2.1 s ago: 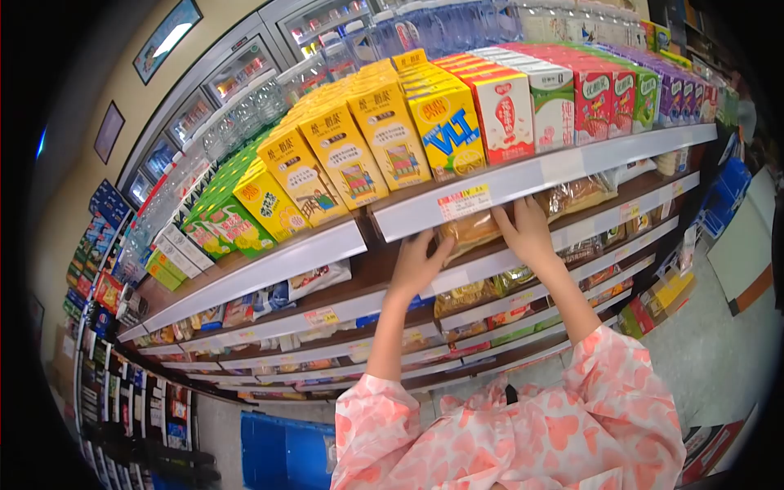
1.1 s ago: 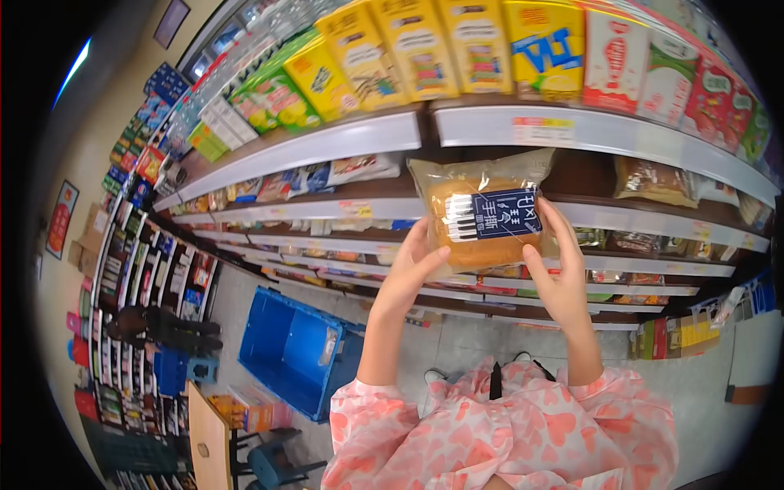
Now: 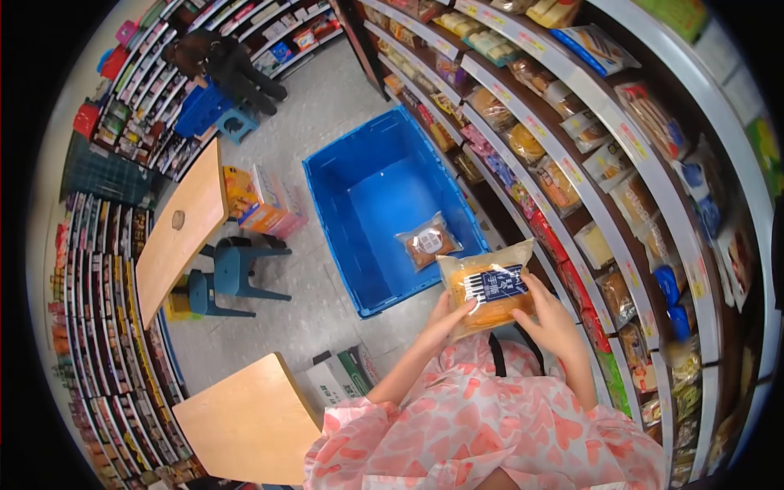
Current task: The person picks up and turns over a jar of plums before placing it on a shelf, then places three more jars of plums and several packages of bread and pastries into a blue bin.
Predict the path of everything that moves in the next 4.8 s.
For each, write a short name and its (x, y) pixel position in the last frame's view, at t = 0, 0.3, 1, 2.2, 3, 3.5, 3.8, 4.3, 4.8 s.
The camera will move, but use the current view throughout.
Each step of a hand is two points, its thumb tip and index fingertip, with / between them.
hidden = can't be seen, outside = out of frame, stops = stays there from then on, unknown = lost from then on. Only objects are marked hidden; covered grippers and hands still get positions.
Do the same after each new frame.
bagged bread with navy piano label: (489, 289) (474, 250) (408, 242) (394, 257) stops
left hand: (473, 299)/(464, 287) (465, 266)/(452, 265) (396, 251)/(406, 250) (392, 257)/(401, 257) (446, 242)/(453, 238) (548, 376)/(553, 372) (554, 407)/(561, 403) (617, 376)/(624, 372) (621, 352)/(629, 348)
right hand: (516, 312)/(527, 275) (504, 261)/(506, 231) (452, 235)/(447, 217) (443, 266)/(445, 248) (483, 310)/(490, 287) (548, 413)/(565, 399) (574, 443)/(588, 433) (720, 412)/(736, 408) (750, 363)/(762, 360)

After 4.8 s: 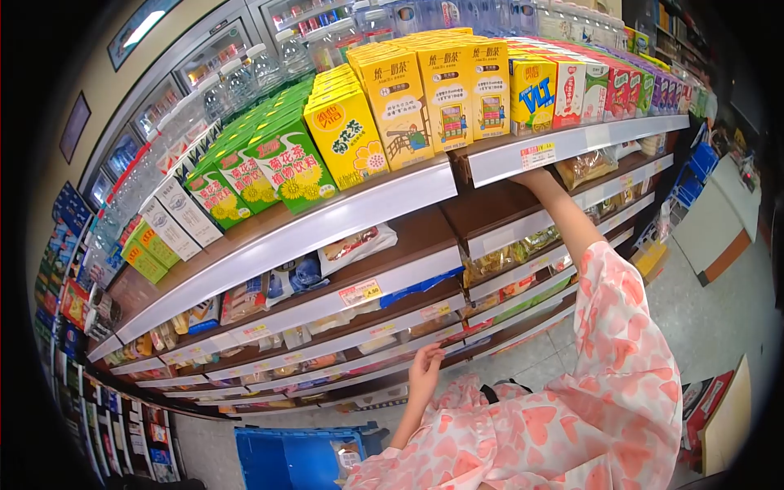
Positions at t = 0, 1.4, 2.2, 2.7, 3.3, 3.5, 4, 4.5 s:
bagged bread with navy piano label: hidden (520, 295) (495, 421) (408, 460) (322, 482) (323, 482) (324, 486) (344, 488)
left hand: (438, 357)/(439, 346) (507, 317)/(500, 291) (484, 447)/(465, 420) (391, 480)/(385, 465) outside/(298, 482) outside/(305, 479) outside/(313, 488) outside
right hand: (487, 161)/(487, 135) (579, 327)/(580, 275) (530, 402)/(512, 394) (425, 453)/(420, 432) outside/(325, 467) outside/(321, 469) (329, 489)/(327, 471) (342, 476)/(349, 462)

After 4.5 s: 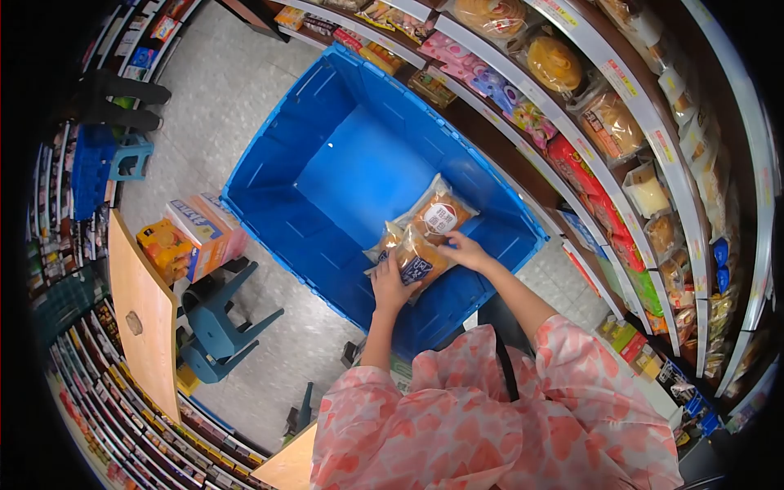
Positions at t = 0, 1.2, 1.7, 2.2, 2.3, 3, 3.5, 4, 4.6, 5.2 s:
bagged bread with navy piano label: (415, 262) (419, 255) (422, 255) (424, 262) (425, 262) (438, 275) (454, 288) (467, 302) (466, 300) (479, 308)
bagged brown bread with round white label: (439, 213) (437, 213) (434, 207) (435, 203) (438, 206) (610, 310) (732, 368) (750, 346) (764, 316) (768, 310)
left hand: (420, 285)/(392, 248) (421, 284)/(397, 245) (422, 283)/(399, 245) (415, 277)/(397, 249) (415, 277)/(398, 250) (426, 274)/(418, 253) (478, 289)/(472, 273) (474, 306)/(461, 292) (476, 310)/(462, 296) (475, 324)/(463, 311)
right hand: (437, 249)/(447, 230) (447, 211)/(457, 220) (437, 209)/(450, 206) (435, 221)/(462, 198) (440, 227)/(468, 198) (612, 333)/(628, 308) (728, 384)/(730, 372) unknown

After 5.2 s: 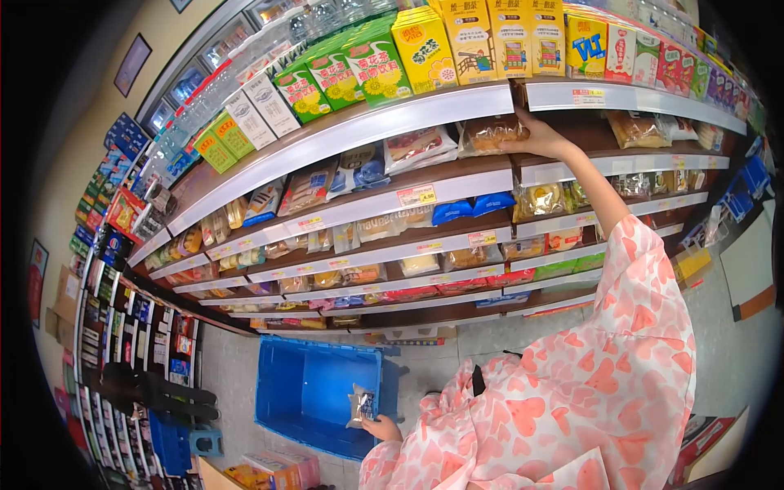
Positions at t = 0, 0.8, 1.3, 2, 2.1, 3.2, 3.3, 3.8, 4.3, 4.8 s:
bagged bread with navy piano label: (363, 407) (361, 405) (353, 407) (356, 405) (357, 405) (359, 402) (355, 402) (301, 393) (371, 341) (473, 282)
left hand: (377, 418)/(362, 414) (384, 418)/(369, 413) (404, 408)/(399, 401) (357, 419)/(341, 419) (357, 416)/(341, 415) (367, 414)/(352, 407) (362, 414)/(346, 407) (312, 407)/(301, 406) (376, 368)/(364, 356) (456, 341)/(429, 306)
right hand: (502, 149)/(511, 107) (512, 212)/(516, 190) (424, 399)/(418, 393) (348, 397)/(349, 393) (347, 396)/(347, 392) (355, 399)/(353, 394) (356, 400)/(354, 395) (369, 396)/(356, 381) (414, 349)/(411, 304) (499, 310)/(507, 264)

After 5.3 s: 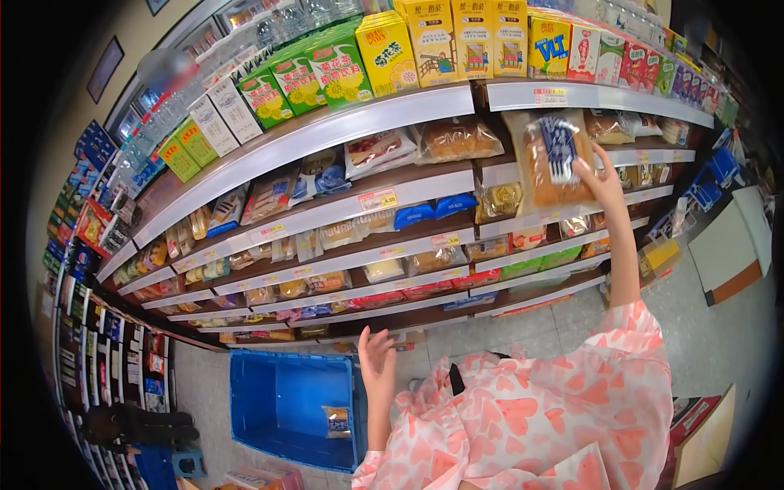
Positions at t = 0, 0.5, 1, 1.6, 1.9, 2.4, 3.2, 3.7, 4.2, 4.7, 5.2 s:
bagged bread with navy piano label: (337, 421) (337, 421) (337, 421) (337, 421) (337, 421) (337, 421) (337, 421) (350, 421) (344, 419) (326, 422) (300, 414)
bagged bread with navy piano label: (554, 154) (539, 131) (524, 128) (517, 126) (526, 125) stops
left hand: (393, 351)/(368, 327) (401, 363)/(390, 342) (407, 366)/(400, 348) (412, 359)/(407, 343) (394, 373)/(386, 358) (396, 389)/(385, 375) (339, 428)/(336, 436) (352, 426)/(356, 441) (344, 419)/(351, 427) (326, 422)/(335, 431) (304, 422)/(309, 421)
right hand: (574, 164)/(586, 146) (545, 112)/(556, 99) (533, 107)/(543, 95) (521, 126)/(532, 102) (527, 170)/(533, 150) (428, 384)/(413, 368) (321, 399)/(319, 398) (336, 397)/(336, 397) (336, 397)/(335, 396) (325, 394)/(324, 395) (346, 386)/(343, 384)

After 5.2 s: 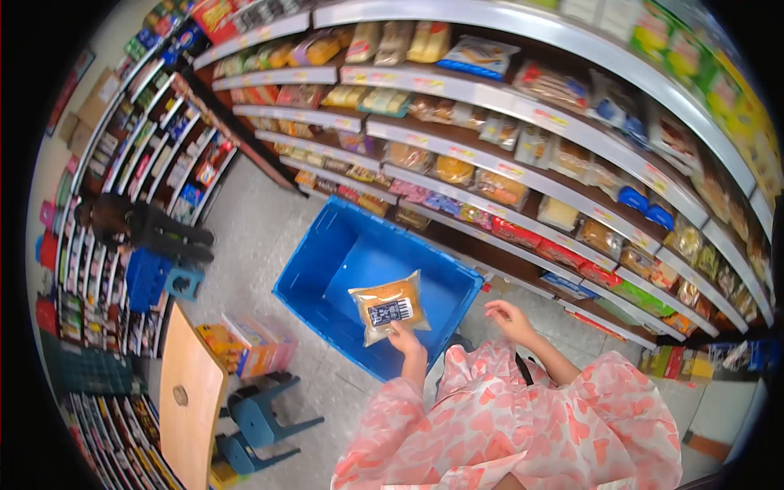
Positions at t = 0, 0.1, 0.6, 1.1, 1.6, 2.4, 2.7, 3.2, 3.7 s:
bagged bread with navy piano label: (390, 307) (404, 301) (583, 314) (665, 325) (739, 257) (741, 228) stops
left hand: (393, 320)/(394, 319) (407, 319)/(409, 315) (570, 341)/(570, 337) (655, 331)/(648, 329) (733, 273)/(737, 237) (739, 234)/(745, 204) (736, 235)/(747, 205) (732, 231)/(748, 212) (733, 232)/(750, 215)
right hand: (493, 312)/(488, 308) (518, 313)/(513, 305) (644, 359)/(655, 338) (676, 368)/(683, 358) (740, 298)/(742, 294) (746, 248)/(758, 244) (746, 246)/(761, 244) (740, 245)/(758, 238) (738, 252)/(754, 242)

